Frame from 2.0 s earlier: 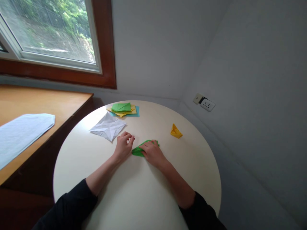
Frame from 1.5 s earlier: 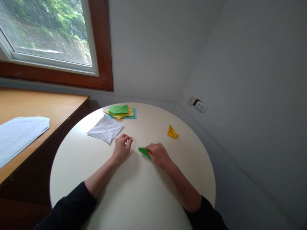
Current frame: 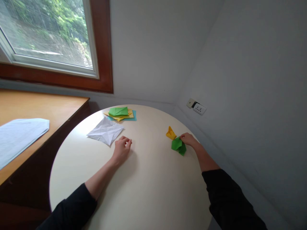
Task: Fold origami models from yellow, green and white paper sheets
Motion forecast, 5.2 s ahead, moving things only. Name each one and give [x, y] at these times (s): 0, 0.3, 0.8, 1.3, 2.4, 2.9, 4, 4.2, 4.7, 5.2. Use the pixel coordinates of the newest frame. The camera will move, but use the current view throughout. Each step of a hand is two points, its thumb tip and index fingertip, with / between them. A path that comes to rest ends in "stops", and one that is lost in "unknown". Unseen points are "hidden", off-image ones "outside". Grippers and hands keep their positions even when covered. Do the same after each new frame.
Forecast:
white creased paper sheet: [106, 131] [106, 131] [106, 131] [106, 131] [107, 129] [123, 132] [151, 149] stops
left hand: [131, 140]/[132, 145] [131, 140]/[132, 145] [131, 140]/[131, 145] [130, 141]/[128, 147] [119, 138]/[111, 129] [131, 145]/[126, 136] [153, 173]/[152, 158] [153, 175]/[152, 158] [149, 182]/[151, 162] [147, 188]/[150, 167]
right hand: [182, 139]/[180, 140] [182, 138]/[179, 139] [183, 129]/[181, 129] [162, 132]/[160, 133] [151, 144]/[148, 141] [152, 142]/[149, 138] [143, 147]/[140, 141] [142, 145]/[140, 139] [142, 141]/[140, 135] unknown

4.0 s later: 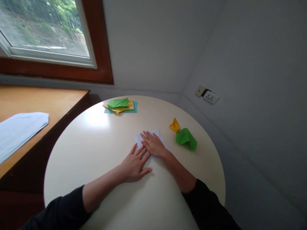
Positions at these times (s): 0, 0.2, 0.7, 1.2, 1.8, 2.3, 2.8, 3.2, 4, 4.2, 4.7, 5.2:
left hand: [153, 170]/[152, 152] [153, 172]/[152, 153] [148, 179]/[151, 157] [144, 185]/[149, 163] [144, 189]/[149, 165] unknown
right hand: [142, 141]/[140, 135] [142, 139]/[140, 132] [142, 134]/[141, 128] unknown

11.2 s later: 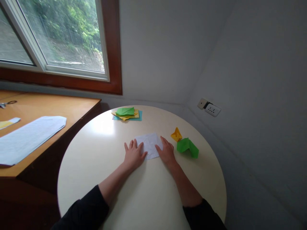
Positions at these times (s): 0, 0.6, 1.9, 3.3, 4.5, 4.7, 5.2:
left hand: [146, 152]/[142, 143] [144, 151]/[144, 145] [141, 143]/[143, 144] [139, 141]/[141, 141] [142, 143]/[144, 144] [141, 141]/[142, 143] [140, 141]/[142, 143]
right hand: [156, 146]/[159, 138] [157, 147]/[158, 140] [162, 141]/[163, 135] [160, 143]/[161, 137] [157, 144]/[158, 140] [156, 145]/[157, 139] [154, 146]/[154, 143]

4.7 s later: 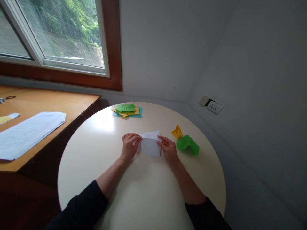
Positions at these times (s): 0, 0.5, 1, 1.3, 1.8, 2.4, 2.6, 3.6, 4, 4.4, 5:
white creased paper sheet: [151, 142] [148, 141] [150, 140] [150, 132] [147, 136] [149, 138] [150, 138] [149, 137] stops
left hand: [141, 138]/[142, 140] [141, 137]/[142, 139] [140, 138]/[142, 138] [135, 134]/[133, 128] [137, 133]/[138, 134] [141, 137]/[141, 136] [142, 138]/[142, 137] [141, 138]/[132, 127] [144, 141]/[143, 138] [147, 146]/[146, 138] [147, 143]/[147, 141]

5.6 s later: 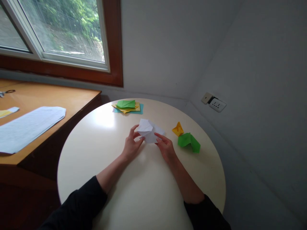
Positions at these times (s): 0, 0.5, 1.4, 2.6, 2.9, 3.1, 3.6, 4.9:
white creased paper sheet: [150, 131] [149, 133] [151, 135] [149, 139] [147, 135] [146, 136] [149, 141] [149, 143]
left hand: [145, 139]/[141, 127] [143, 136]/[143, 134] [145, 140]/[146, 131] [142, 135]/[144, 129] [140, 132]/[139, 127] [141, 134]/[140, 127] [145, 140]/[147, 135] [144, 138]/[147, 139]
right hand: [156, 138]/[155, 133] [156, 139]/[154, 134] [152, 142]/[150, 138] [153, 139]/[150, 137] [162, 135]/[158, 133] [159, 137]/[158, 131] [154, 138]/[153, 137] [153, 139]/[153, 143]

